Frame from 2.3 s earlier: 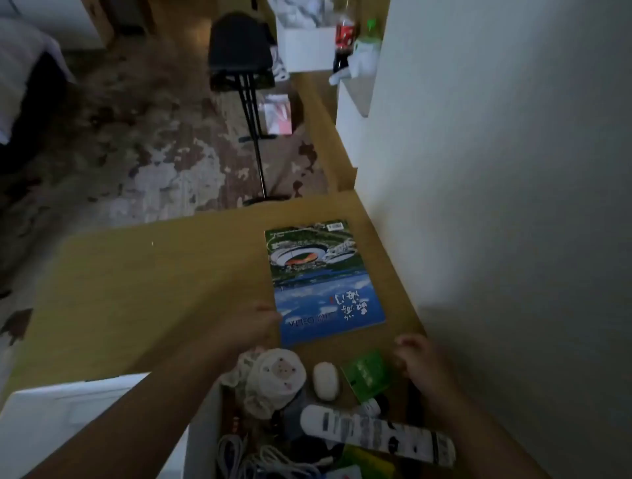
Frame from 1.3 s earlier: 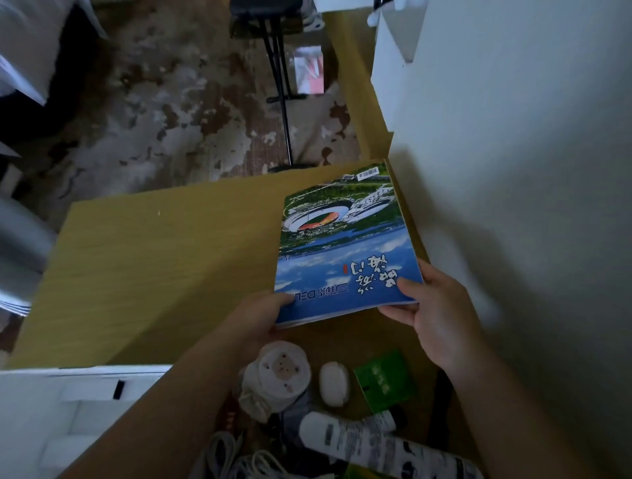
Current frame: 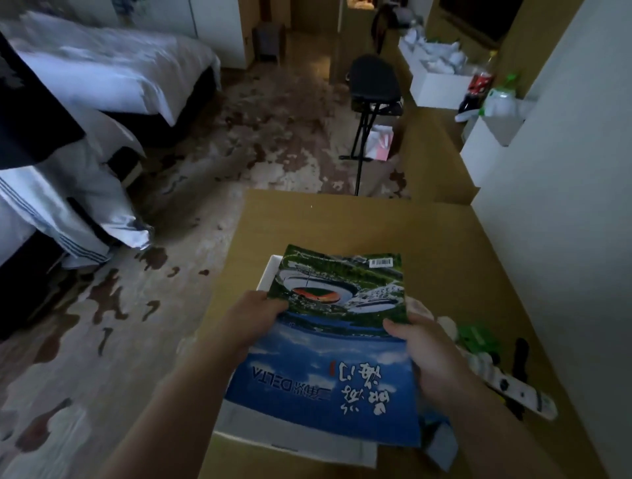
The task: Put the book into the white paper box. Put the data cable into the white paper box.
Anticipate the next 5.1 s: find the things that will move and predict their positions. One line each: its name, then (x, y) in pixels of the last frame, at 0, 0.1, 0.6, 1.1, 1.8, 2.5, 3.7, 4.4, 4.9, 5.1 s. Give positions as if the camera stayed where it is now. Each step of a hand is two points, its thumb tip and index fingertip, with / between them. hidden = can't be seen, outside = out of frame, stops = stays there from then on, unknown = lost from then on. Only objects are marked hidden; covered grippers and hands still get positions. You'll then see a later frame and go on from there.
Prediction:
book with blue and green stadium cover: (331, 341) (313, 349) (303, 360) (301, 359) (308, 361) stops
coiled white data cable: (371, 365) (371, 365) (371, 365) (371, 365) (371, 365) (371, 365) (374, 354) (395, 345) (422, 324) (420, 337)
coiled white data cable: (414, 365) (414, 365) (414, 365) (414, 365) (414, 365) (414, 365) (415, 368) (447, 354) (489, 334) (495, 345)
left hand: (286, 302)/(286, 314) (275, 315)/(276, 327) (283, 340)/(265, 331) (287, 350)/(292, 311) (286, 379)/(283, 335) (403, 337)/(417, 328) (401, 370)/(365, 344) (410, 344)/(404, 355) (435, 316)/(438, 328) (452, 345)/(448, 353)
right hand: (378, 320)/(378, 329) (363, 342)/(369, 354) (352, 357)/(346, 355) (335, 362)/(348, 328) (320, 376)/(343, 339) (477, 370)/(467, 378) (425, 372)/(422, 368) (441, 345)/(444, 343) (489, 326)/(473, 338) (493, 338)/(482, 345)

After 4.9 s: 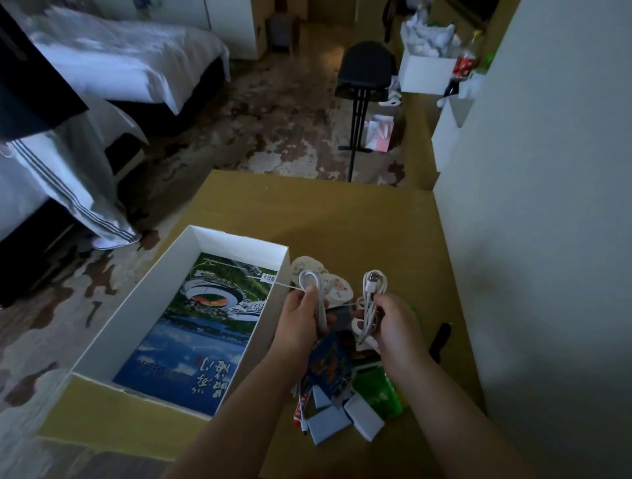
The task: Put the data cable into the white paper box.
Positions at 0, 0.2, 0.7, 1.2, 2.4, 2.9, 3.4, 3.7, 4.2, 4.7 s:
coiled white data cable: (313, 294) (315, 309) (300, 344) (295, 307) (179, 315) (159, 338) (150, 343) (152, 355) (160, 358) (148, 368)
coiled white data cable: (370, 306) (377, 317) (367, 362) (365, 330) (174, 332) (174, 351) (165, 356) (167, 359) (186, 354) (168, 363)
left hand: (313, 284)/(323, 298) (334, 315)/(335, 324) (298, 364)/(288, 344) (311, 309)/(313, 319) (185, 323)/(189, 315) (152, 302)/(153, 307) (141, 300)/(148, 270) (165, 317)/(179, 305) (164, 330)/(160, 334) (167, 319)/(168, 316)
right hand: (373, 299)/(358, 310) (380, 311)/(365, 317) (363, 354)/(372, 365) (363, 313)/(357, 321) (174, 324)/(155, 326) (185, 326)/(194, 309) (164, 344)/(168, 309) (160, 338)/(180, 308) (193, 338)/(201, 320) (168, 347)/(180, 336)

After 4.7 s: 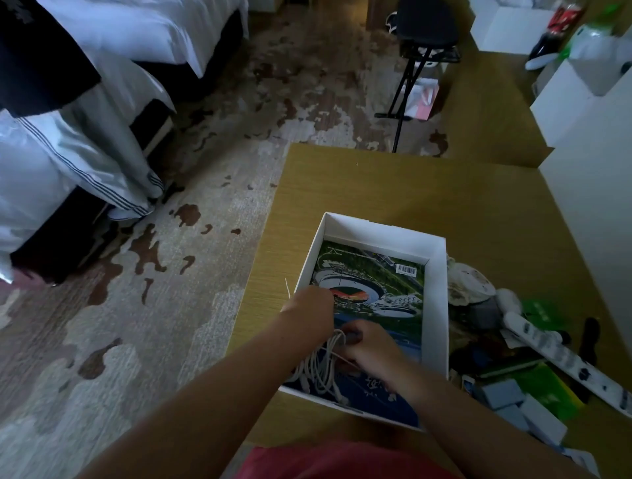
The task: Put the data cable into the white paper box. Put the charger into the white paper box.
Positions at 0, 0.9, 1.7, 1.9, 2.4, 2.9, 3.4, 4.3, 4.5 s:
coiled white data cable: (306, 368) (301, 332) stops
coiled white data cable: (329, 363) (323, 347) stops
pale blue charger block: (502, 393) (502, 393) (506, 381) (507, 378) (533, 349) (397, 307) hidden hidden (345, 387)
pale blue charger block: (513, 419) (513, 419) (518, 414) (517, 403) (555, 381) (417, 330) (392, 354) (374, 384) (375, 386)
white charger block: (542, 420) (542, 420) (542, 420) (542, 420) (550, 385) (476, 315) (416, 322) (404, 335) (396, 354)
left hand: (322, 318)/(320, 313) (495, 316)/(501, 317) (512, 434)/(504, 368) (511, 420)/(500, 363) (556, 385)/(521, 321) (421, 326)/(385, 292) (401, 363)/(357, 323) (367, 398)/(368, 354) (370, 382)/(378, 354)
right hand: (331, 348)/(335, 335) (558, 397)/(550, 392) (551, 445)/(568, 419) (557, 432)/(563, 400) (537, 385)/(544, 371) (460, 315)/(467, 301) (402, 330)/(405, 305) (385, 347)/(407, 329) (384, 351)/(405, 347)

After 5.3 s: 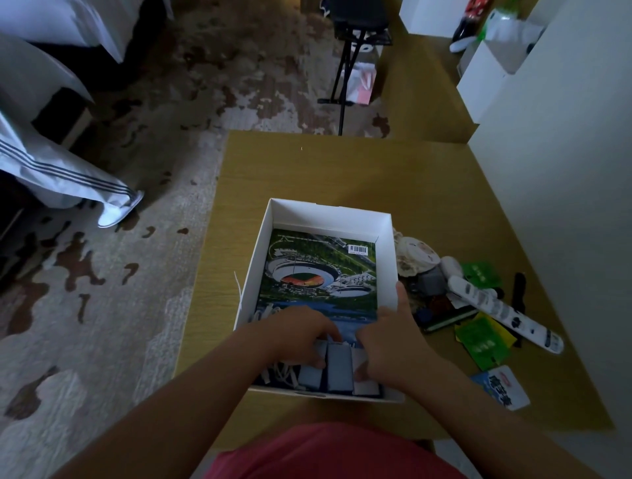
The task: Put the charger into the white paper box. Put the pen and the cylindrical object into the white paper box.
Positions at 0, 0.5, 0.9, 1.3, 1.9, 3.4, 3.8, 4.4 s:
pale blue charger block: (312, 367) (325, 371) (326, 363) stops
green pen: (451, 320) (451, 320) (451, 320) (451, 320) (457, 317) (425, 285) (374, 273) (315, 303)
small red and white tube: (422, 368) (422, 368) (422, 368) (422, 368) (422, 368) (414, 337) (394, 284) (425, 257)
small red and white tube: (379, 290) (379, 290) (379, 290) (379, 290) (379, 290) (379, 290) (380, 293) (410, 278)
left hand: (323, 362)/(344, 334) (337, 368)/(350, 334) (365, 323)/(360, 316) (448, 287)/(459, 283) (448, 325)/(448, 312) (409, 307)/(426, 302) (366, 296)/(364, 297) (308, 331)/(300, 330)
right hand: (347, 369)/(368, 344) (369, 345)/(360, 332) (411, 297)/(405, 294) (476, 363)/(469, 361) (516, 349)/(508, 340) (420, 350)/(431, 349) (392, 281)/(387, 296) (413, 259)/(414, 276)

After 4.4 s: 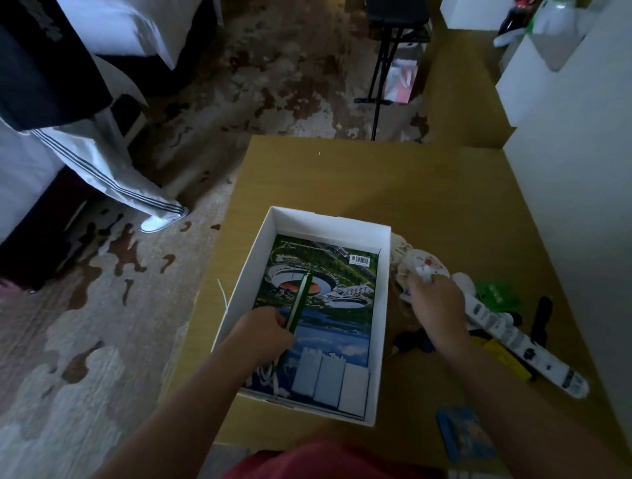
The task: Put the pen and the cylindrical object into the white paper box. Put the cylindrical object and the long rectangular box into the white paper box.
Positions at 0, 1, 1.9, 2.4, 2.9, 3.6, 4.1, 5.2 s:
green pen: (295, 314) (305, 312) (300, 347) stops
small red and white tube: (424, 274) (329, 284) (322, 293) (317, 341) (324, 351) stops
small red and white tube: (409, 294) (329, 272) (332, 281) (321, 331) (339, 305) (346, 352) stops
long white printed box: (520, 345) (520, 345) (520, 345) (520, 345) (520, 345) (520, 345) (520, 345) (444, 265)
left hand: (293, 339)/(286, 337) (298, 342)/(304, 266) (294, 312)/(316, 289) (291, 305)/(309, 295) (315, 337)/(314, 324) (300, 304)/(321, 290) (406, 281)/(423, 278) (402, 240)/(380, 225)
right hand: (411, 275)/(409, 293) (322, 286)/(333, 301) (328, 291)/(333, 307) (334, 336)/(341, 341) (343, 320)/(345, 319) (329, 312)/(318, 313) (491, 355)/(490, 351) (458, 288)/(464, 258)

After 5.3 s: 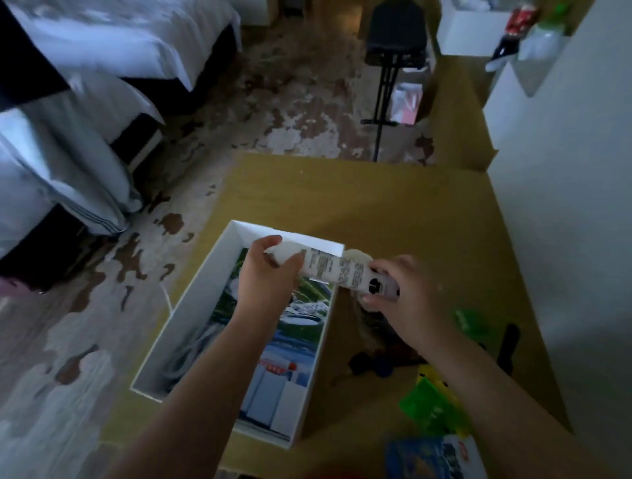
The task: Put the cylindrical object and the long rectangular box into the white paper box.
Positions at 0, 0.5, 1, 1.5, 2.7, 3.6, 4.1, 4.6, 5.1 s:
long white printed box: (342, 272) (281, 261) (281, 278) (282, 283) (284, 269) (292, 325) (308, 330) stops
left hand: (297, 249)/(279, 235) (233, 242)/(242, 245) (253, 306)/(267, 280) (247, 310)/(263, 273) (269, 297)/(270, 271) (297, 296)/(298, 294) (318, 313)/(314, 310) (318, 295)/(308, 272) (419, 370)/(418, 364)
right hand: (364, 295)/(368, 264) (296, 276)/(288, 255) (285, 297)/(279, 289) (303, 297)/(300, 279) (304, 293)/(295, 261) (273, 335)/(290, 326) (330, 296)/(326, 302) (426, 356)/(417, 372) (475, 413)/(486, 410)

